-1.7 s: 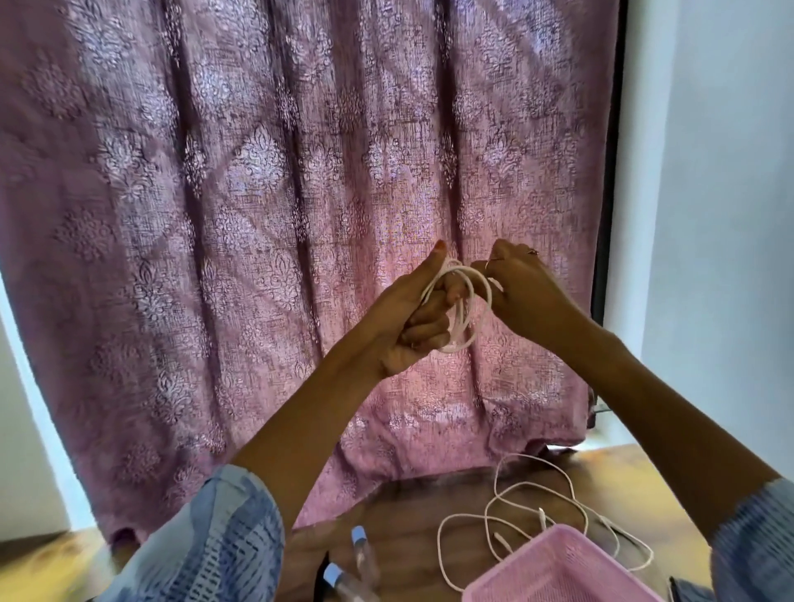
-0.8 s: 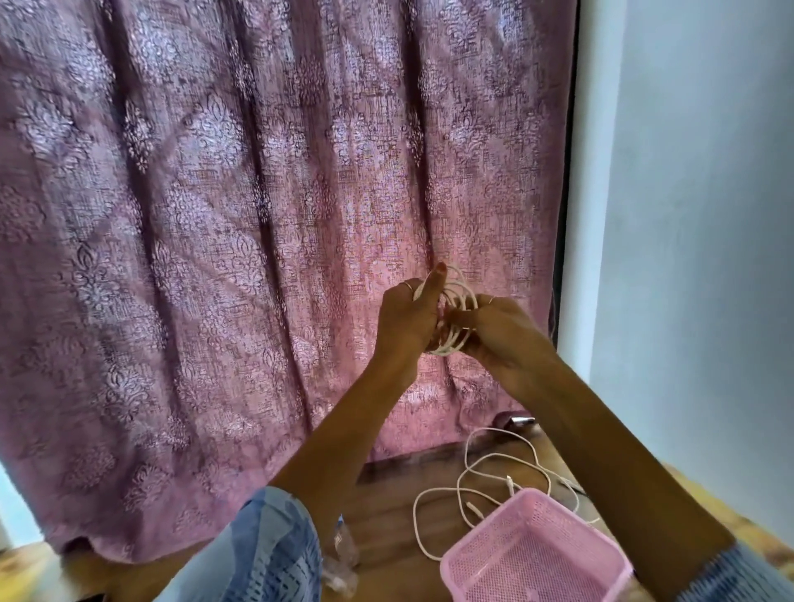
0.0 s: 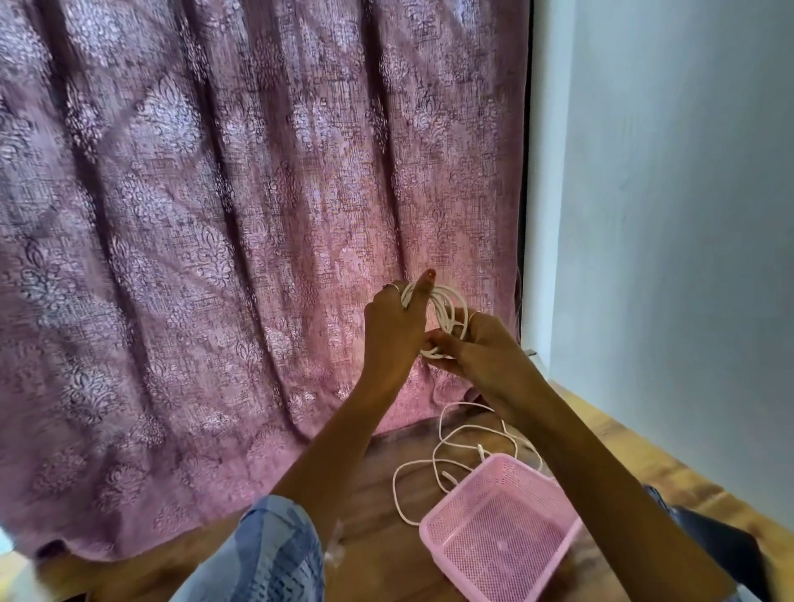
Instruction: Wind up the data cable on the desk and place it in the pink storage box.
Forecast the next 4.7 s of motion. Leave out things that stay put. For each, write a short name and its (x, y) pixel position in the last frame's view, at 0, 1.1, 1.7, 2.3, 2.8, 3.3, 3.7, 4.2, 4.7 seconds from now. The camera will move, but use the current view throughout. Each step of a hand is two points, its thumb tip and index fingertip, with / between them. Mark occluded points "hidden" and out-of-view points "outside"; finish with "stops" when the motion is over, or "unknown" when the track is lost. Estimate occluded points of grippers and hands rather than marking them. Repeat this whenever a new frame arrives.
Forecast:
white data cable: (435, 320) (482, 516) (478, 536) (470, 559) outside stops
white data cable: (486, 432) (486, 432) (486, 432) (486, 432) (486, 432) (486, 432) (486, 432) (505, 431) (520, 387)
pink mesh storage box: (500, 531) (500, 531) (500, 531) (510, 532) (539, 597) (527, 593) stops
left hand: (430, 268)/(424, 303) (455, 500)/(461, 514) (456, 534)/(450, 524) (438, 521)/(442, 495) (463, 553)/(467, 530) (456, 495)/(454, 492) (456, 476)/(451, 486) (501, 465)/(493, 447) (502, 351)/(509, 369)
right hand: (430, 336)/(421, 330) (504, 503)/(501, 500) (497, 516)/(497, 516) (481, 533)/(479, 538) (485, 599)/(498, 590) (502, 460)/(497, 461) unknown

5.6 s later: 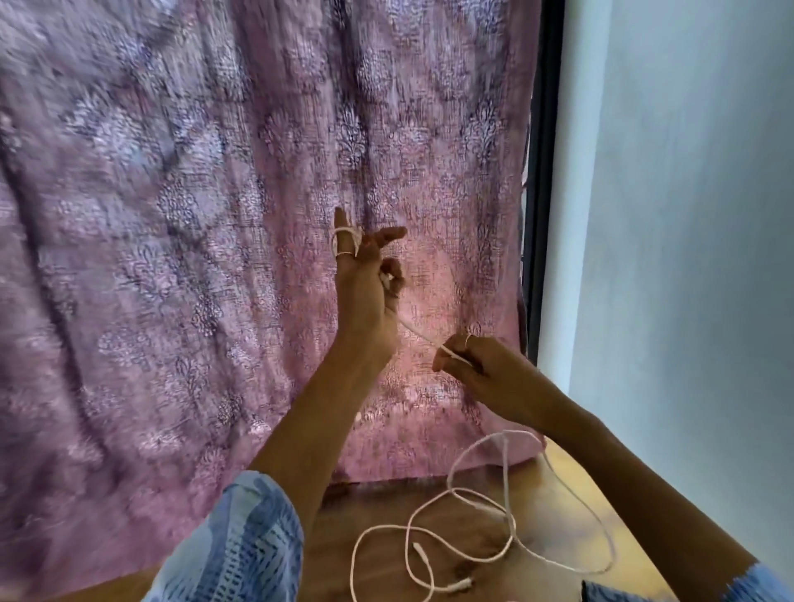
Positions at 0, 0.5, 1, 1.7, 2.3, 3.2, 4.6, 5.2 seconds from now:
white data cable: (478, 397) (499, 365) (516, 348) (455, 339) (407, 286) (453, 279) (448, 294) (464, 284)
left hand: (375, 244)/(348, 211) (434, 297)/(446, 259) (445, 290)/(479, 321) (394, 185)/(425, 165) (424, 268)/(415, 206) (438, 211)/(505, 211) (453, 272)/(472, 267) (456, 230)/(521, 246)
right hand: (435, 358)/(430, 366) (439, 320)/(441, 314) (460, 286)/(469, 280) (439, 366)/(430, 377) (431, 319)/(429, 326) (470, 281)/(460, 324) (457, 299)/(462, 308) (500, 256)/(482, 285)

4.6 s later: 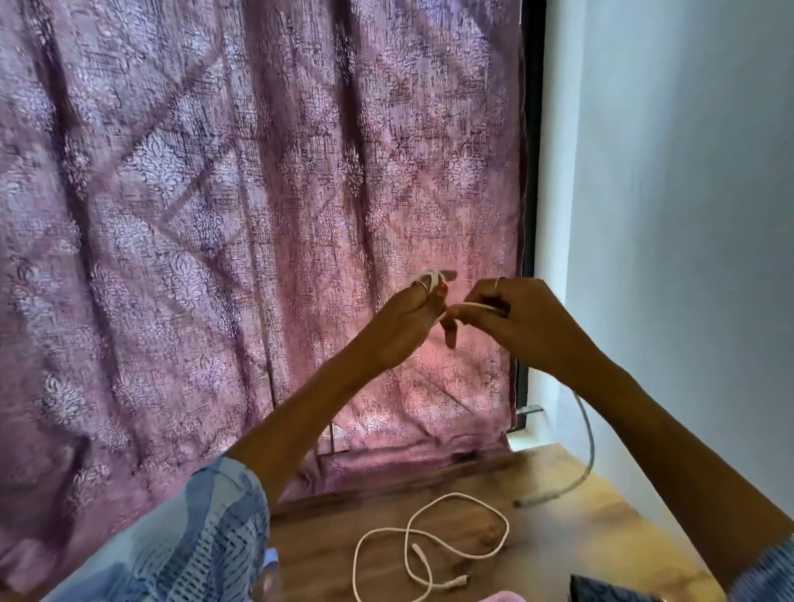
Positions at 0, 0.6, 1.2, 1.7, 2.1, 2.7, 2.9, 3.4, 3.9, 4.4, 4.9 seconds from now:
white data cable: (444, 300) (456, 292) (435, 280) (472, 328) (504, 336) (504, 338) (492, 336) (493, 365) (497, 377) (493, 393) (483, 405)
left hand: (448, 285)/(464, 281) (450, 249)/(503, 263) (466, 283)/(455, 237) (484, 316)/(472, 340) (502, 297)/(523, 363) (481, 277)/(498, 319) (470, 280)/(477, 318) (482, 303)/(478, 348) (491, 322)/(484, 358) (495, 330)/(489, 374) (480, 338)/(481, 382)
right hand: (451, 306)/(456, 315) (486, 271)/(472, 296) (448, 362)/(437, 355) (499, 366)/(480, 361) (518, 301)/(511, 304) (494, 308)/(475, 303) (516, 302)/(467, 334) (490, 366)/(477, 361) (504, 380)/(499, 366) (498, 400)/(488, 392) (490, 411)/(470, 389)

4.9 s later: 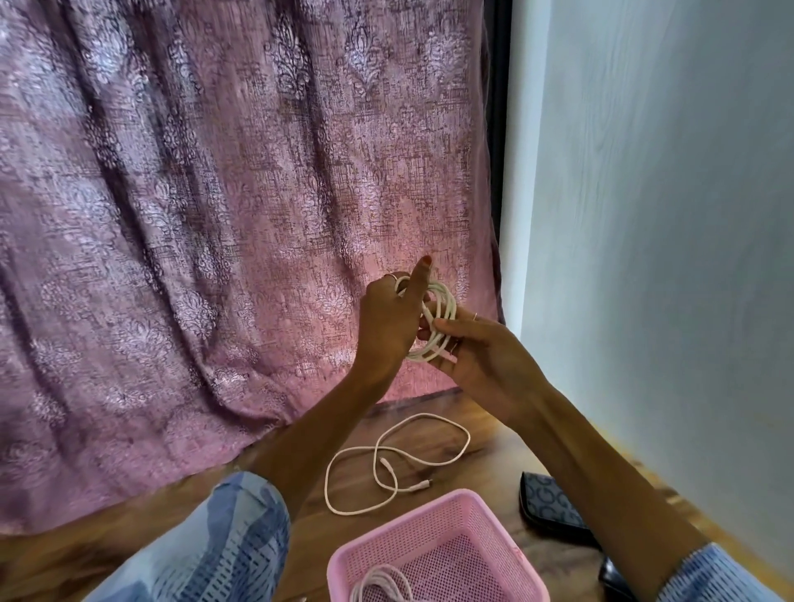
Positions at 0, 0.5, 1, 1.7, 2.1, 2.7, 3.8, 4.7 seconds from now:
white data cable: (427, 319) (444, 336) (431, 344) (424, 348) (422, 362) (440, 506) (462, 594) (462, 594)
left hand: (427, 254)/(429, 300) (450, 277)/(443, 324) (448, 292)/(445, 328) (418, 295)/(426, 327) (414, 313)/(429, 338) (432, 519)/(434, 478) (418, 496)/(417, 494) (347, 445)/(345, 445)
right hand: (435, 326)/(417, 306) (456, 335)/(426, 314) (444, 331)/(425, 326) (449, 325)/(436, 316) (445, 347)/(448, 324) (466, 495)/(445, 478) (438, 500)/(441, 502) (378, 470)/(397, 466)

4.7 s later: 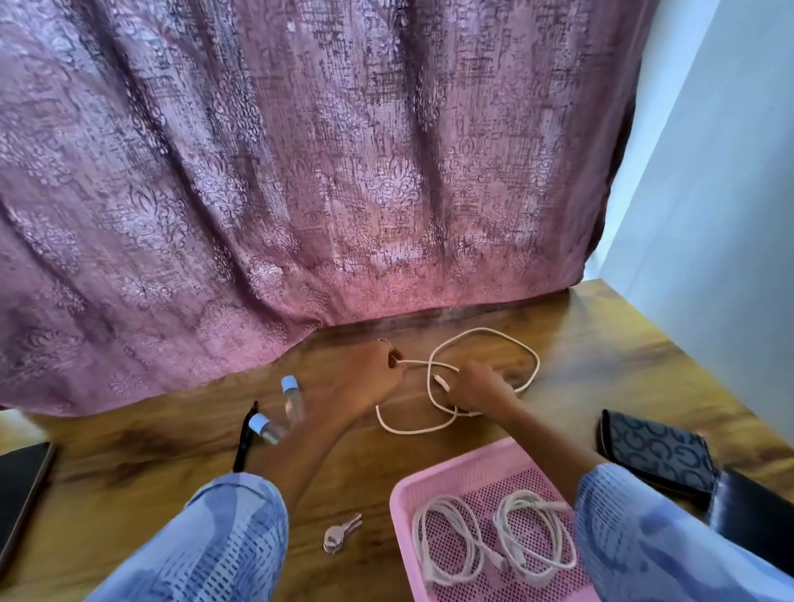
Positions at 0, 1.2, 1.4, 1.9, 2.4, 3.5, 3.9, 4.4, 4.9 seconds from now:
white data cable: (447, 379) (638, 196) (663, 181) (491, 97) outside outside outside outside hidden
left hand: (402, 363)/(399, 360) (493, 102)/(535, 100) outside outside (464, 2)/outside outside outside outside unknown
right hand: (435, 389)/(454, 385) (558, 117)/(527, 167) (521, 113)/(511, 169) (471, 160)/(437, 168) outside outside/(464, 44) outside outside outside

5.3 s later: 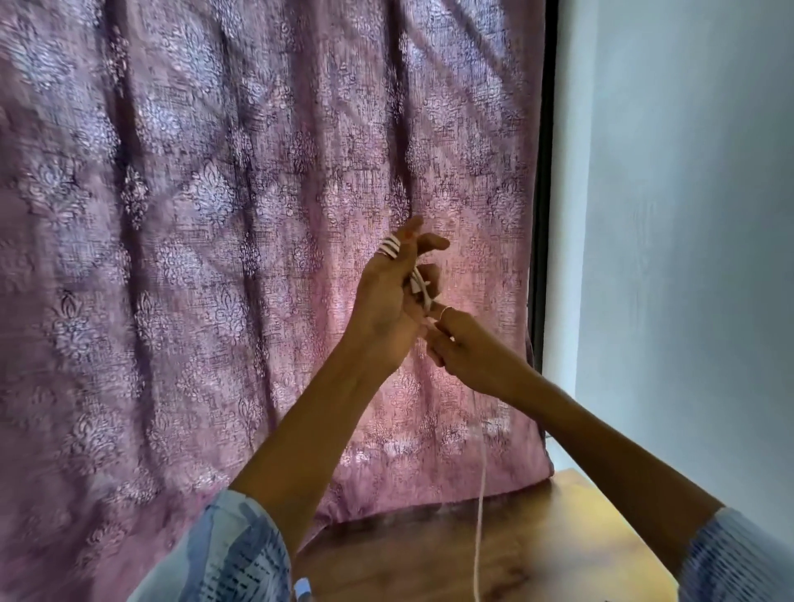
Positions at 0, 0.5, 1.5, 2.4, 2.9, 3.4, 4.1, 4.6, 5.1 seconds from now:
white data cable: (409, 271) (359, 309) (348, 325) (368, 382) (352, 406) (345, 405) (353, 407) (339, 408) (338, 411)
left hand: (421, 239)/(433, 218) (396, 315)/(381, 269) (355, 298)/(374, 277) (388, 381)/(375, 430) (346, 365)/(333, 412) (343, 354)/(339, 398) (340, 360)/(347, 393) (334, 359)/(333, 391) (336, 364)/(330, 396)
right hand: (420, 325)/(411, 334) (382, 355)/(382, 350) (371, 386)/(354, 390) (428, 350)/(409, 346) (362, 351)/(347, 351) (347, 390)/(333, 388) (357, 406)/(351, 405) (351, 402)/(341, 397) (353, 407)/(339, 394)

